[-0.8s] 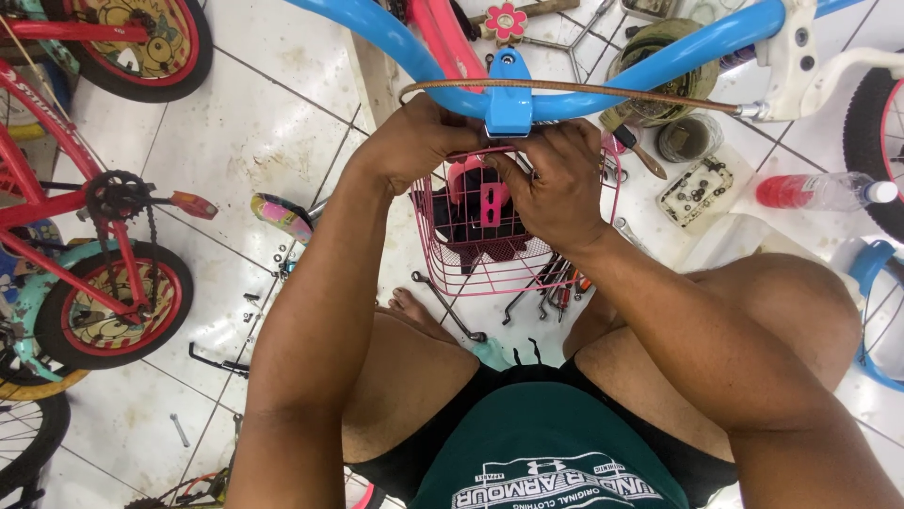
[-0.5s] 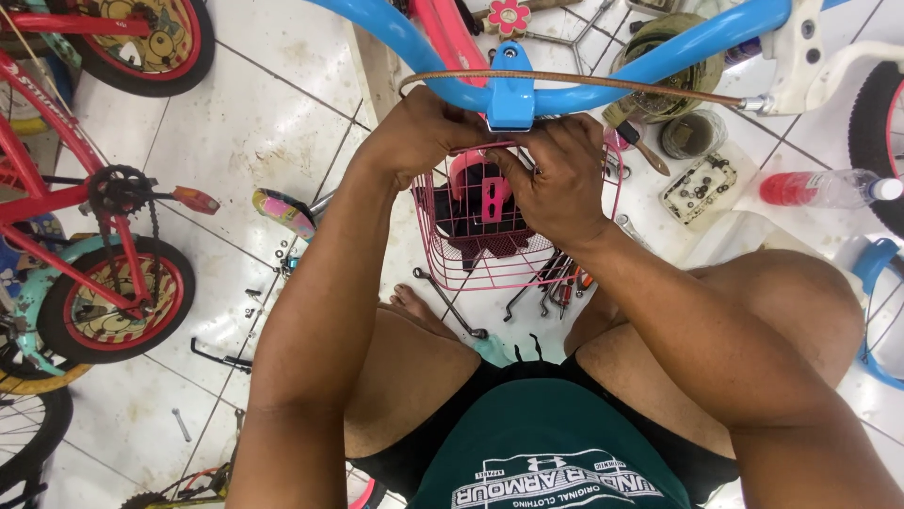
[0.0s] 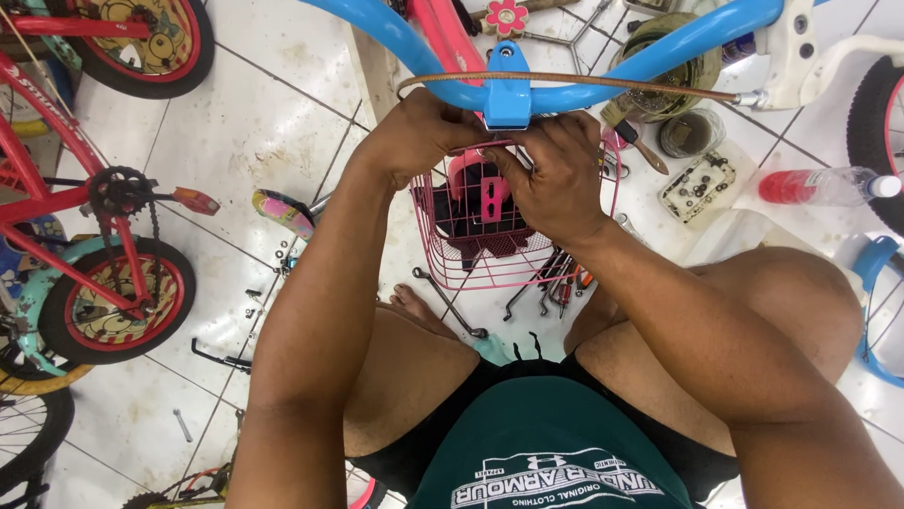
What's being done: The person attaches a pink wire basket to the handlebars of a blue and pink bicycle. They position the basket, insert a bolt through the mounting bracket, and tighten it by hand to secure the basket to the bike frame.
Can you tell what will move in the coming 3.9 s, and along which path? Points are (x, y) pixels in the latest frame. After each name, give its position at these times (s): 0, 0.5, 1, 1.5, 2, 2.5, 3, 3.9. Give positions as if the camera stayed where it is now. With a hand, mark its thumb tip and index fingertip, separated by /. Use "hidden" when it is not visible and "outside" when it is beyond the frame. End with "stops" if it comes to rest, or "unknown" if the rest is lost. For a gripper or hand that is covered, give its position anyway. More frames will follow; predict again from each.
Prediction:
left hand: (488, 141)/(475, 142) (481, 148)/(475, 142) (488, 164)/(498, 129) (482, 137)/(491, 132) (483, 138)/(486, 147) (471, 98)/(478, 123) (499, 127)/(489, 119) (500, 128)/(490, 126)
right hand: (484, 148)/(499, 133) (485, 148)/(493, 130) (490, 141)/(498, 127) (492, 139)/(494, 126) (488, 138)/(495, 132) (497, 140)/(526, 139) (497, 136)/(528, 124) (501, 134)/(530, 124)

